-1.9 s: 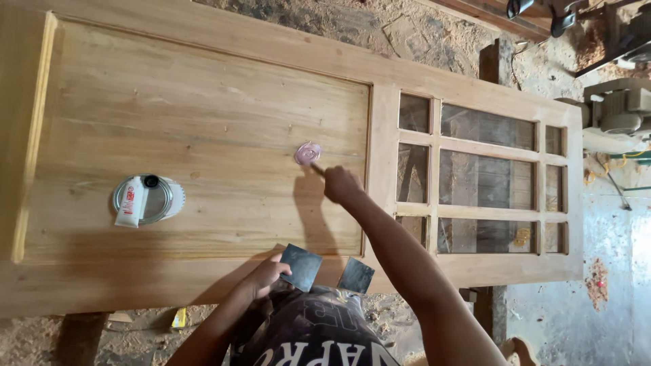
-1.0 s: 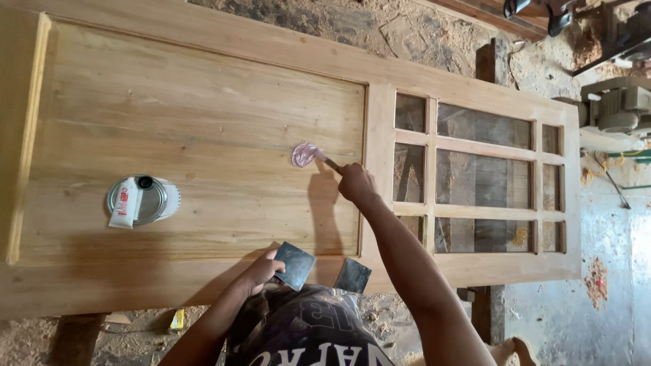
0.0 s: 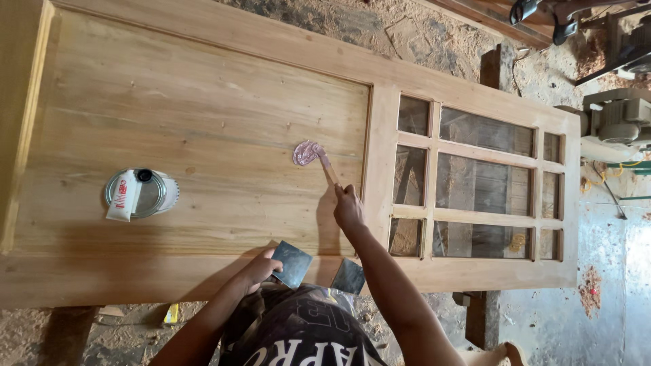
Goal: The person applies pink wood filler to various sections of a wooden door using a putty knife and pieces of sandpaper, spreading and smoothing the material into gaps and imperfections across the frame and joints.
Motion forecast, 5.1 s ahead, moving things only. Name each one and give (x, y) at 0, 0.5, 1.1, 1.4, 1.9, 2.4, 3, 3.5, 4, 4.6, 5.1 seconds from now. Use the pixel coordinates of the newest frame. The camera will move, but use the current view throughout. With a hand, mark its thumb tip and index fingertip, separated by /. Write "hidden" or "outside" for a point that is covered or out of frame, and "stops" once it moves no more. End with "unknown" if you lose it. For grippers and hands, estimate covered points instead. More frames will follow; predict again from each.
wooden mixing stick: (332, 176) (330, 181) (200, 199) (174, 198) (157, 197) (149, 197) stops
large square metal scraper: (291, 264) (292, 264) (258, 257) (207, 267) (122, 226) (118, 231) (264, 262) (284, 275) (286, 238) (260, 275) (268, 230)
small square metal scraper: (348, 277) (348, 277) (348, 277) hidden hidden hidden (347, 272) (345, 277) (348, 278) (342, 272) (342, 153)
left hand: (281, 269)/(285, 255) (283, 269)/(288, 252) (247, 260)/(253, 254) (195, 273)/(202, 266) (101, 231)/(104, 211) (98, 234)/(100, 214) (258, 256)/(261, 248) (280, 269)/(285, 265) (279, 243)/(281, 227) (254, 280)/(260, 270) (260, 230)/(266, 216)
right hand: (343, 202)/(337, 184) (341, 197)/(332, 192) (229, 217)/(219, 197) (197, 214)/(190, 200) (164, 209)/(165, 208) (189, 214)/(193, 214) (352, 267)/(364, 262) (340, 290)/(361, 268) (345, 286)/(365, 268) (353, 270)/(355, 269) (343, 155)/(344, 150)

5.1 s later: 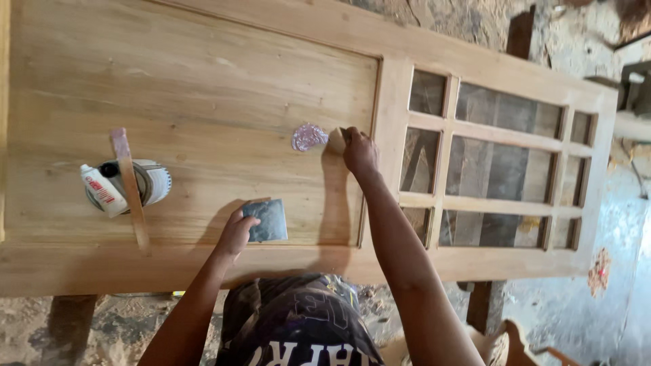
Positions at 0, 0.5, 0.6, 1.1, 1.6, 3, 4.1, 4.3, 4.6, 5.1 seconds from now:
large square metal scraper: (264, 221) (257, 220) (257, 217) (304, 193) (345, 207) (279, 191) (233, 206) (241, 213) (242, 209) (282, 223)
small square metal scraper: (346, 135) (283, 139) (273, 154) (305, 237) (363, 299) (358, 197) (294, 160) (299, 131) (286, 137) (345, 244)
left hand: (256, 221)/(262, 206) (249, 220)/(255, 212) (249, 216)/(255, 209) (286, 201)/(300, 190) (325, 211)/(339, 202) (260, 197)/(276, 177) (214, 216)/(226, 195) (223, 221)/(234, 201) (224, 217)/(235, 198) (269, 229)/(277, 213)
right hand: (346, 141)/(347, 135) (290, 147)/(285, 140) (282, 152)/(278, 149) (350, 241)/(334, 227) (395, 284)/(392, 273) (364, 198)/(365, 182) (305, 166)/(289, 159) (306, 136)/(300, 127) (291, 147)/(292, 140) (348, 248)/(348, 230)

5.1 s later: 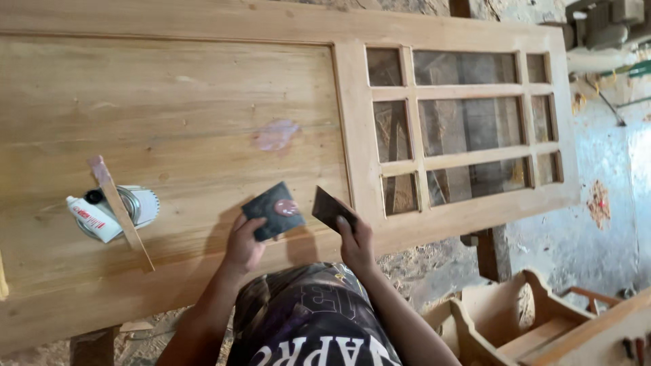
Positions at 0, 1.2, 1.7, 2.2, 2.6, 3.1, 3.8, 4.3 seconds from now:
large square metal scraper: (273, 211) (353, 237) (360, 209) (367, 214) (373, 210) (365, 212) (319, 239) (322, 246)
small square metal scraper: (333, 210) (422, 276) (409, 250) (400, 229) (399, 220) (380, 243) (360, 260) (358, 265)
left hand: (261, 219)/(266, 203) (344, 243)/(350, 229) (353, 207)/(360, 200) (360, 211)/(363, 208) (368, 207)/(371, 206) (361, 209)/(364, 205) (312, 241)/(317, 232) (314, 248)/(320, 238)
right hand: (339, 216)/(335, 201) (427, 279)/(427, 276) (415, 256)/(412, 243) (412, 241)/(404, 227) (400, 233)/(395, 219) (382, 248)/(377, 240) (363, 266)/(360, 259) (357, 273)/(354, 260)

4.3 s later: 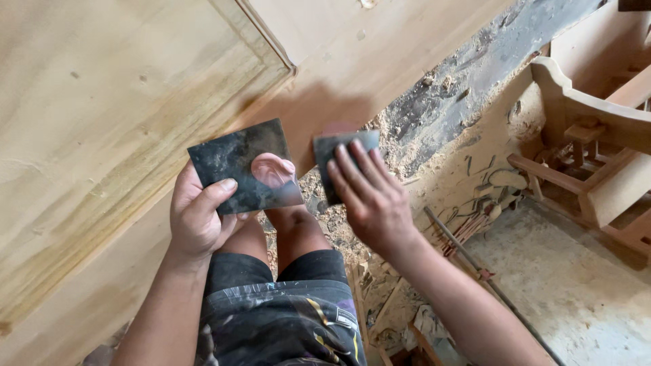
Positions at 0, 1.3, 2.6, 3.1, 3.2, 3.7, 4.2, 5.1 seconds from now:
large square metal scraper: (245, 167) (264, 167) (305, 106) (311, 81) (305, 81) (281, 97) (263, 95) (280, 97)
small square metal scraper: (344, 161) (393, 170) (451, 66) (428, 102) (411, 117) (452, 84) (430, 70) (410, 150)
left hand: (228, 186)/(235, 149) (246, 182)/(255, 153) (284, 118)/(298, 87) (288, 89)/(303, 59) (283, 88)/(298, 61) (260, 105)/(272, 77) (240, 104)/(255, 75) (261, 102)/(276, 68)
right hand: (348, 178)/(331, 155) (401, 180)/(400, 154) (455, 78)/(445, 58) (415, 114)/(419, 107) (403, 132)/(404, 122) (456, 110)/(460, 74) (435, 100)/(426, 63) (420, 160)/(413, 144)

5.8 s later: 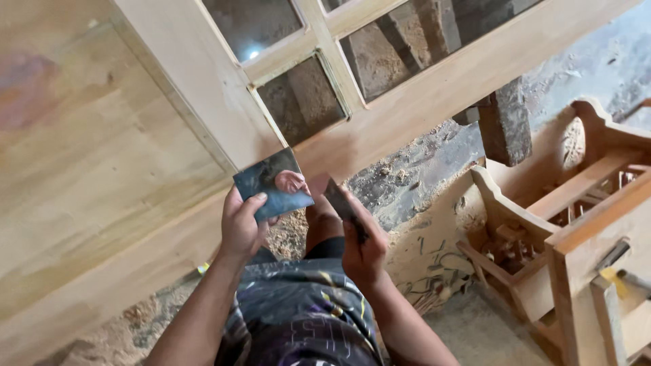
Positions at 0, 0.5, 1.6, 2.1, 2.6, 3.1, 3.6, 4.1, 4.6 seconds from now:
large square metal scraper: (273, 185) (263, 196) (173, 141) (176, 141) (175, 138) (179, 142) (179, 142) (158, 145) (171, 92)
small square metal scraper: (343, 204) (324, 184) (261, 87) (238, 75) (241, 71) (239, 78) (225, 108) (242, 112) (253, 109)
left hand: (262, 197)/(265, 180) (257, 208)/(252, 186) (163, 157)/(159, 134) (165, 154)/(169, 136) (165, 151)/(164, 131) (169, 154)/(171, 135) (167, 154)/(170, 137) (147, 158)/(154, 133) (159, 102)/(167, 87)
right hand: (344, 220)/(341, 198) (354, 189)/(331, 180) (271, 97)/(258, 71) (249, 95)/(238, 67) (259, 86)/(251, 69) (254, 99)/(243, 76) (244, 122)/(228, 102) (250, 125)/(239, 102) (259, 127)/(257, 103)

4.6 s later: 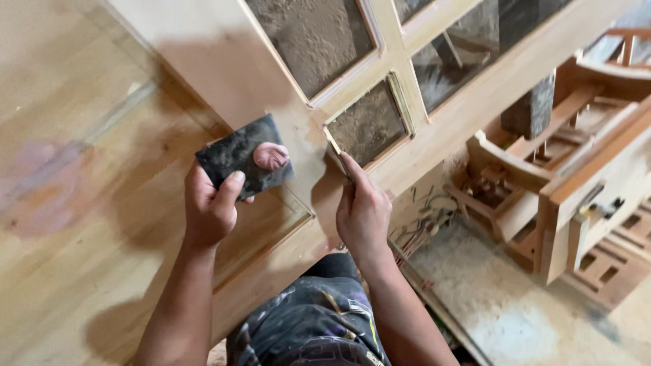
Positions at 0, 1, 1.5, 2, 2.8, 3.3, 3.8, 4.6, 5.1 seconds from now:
large square metal scraper: (245, 158) (250, 131) stops
small square metal scraper: (339, 162) (320, 147) (311, 159) (348, 175) (318, 185) (324, 159) (331, 182) (341, 182) (351, 196)
left hand: (237, 173)/(237, 151) (241, 147)/(245, 128) (232, 151)/(235, 124) (237, 149)/(243, 127) (239, 149)/(246, 128) (238, 149)/(244, 126) (238, 149)/(244, 124) stops
right hand: (349, 181)/(344, 155) (327, 174)/(326, 133) (307, 184)/(311, 147) (354, 190)/(350, 159) (321, 201)/(326, 170) (331, 185)/(331, 150) (335, 200)/(338, 171) (320, 197)/(340, 169) (351, 214)/(353, 185)

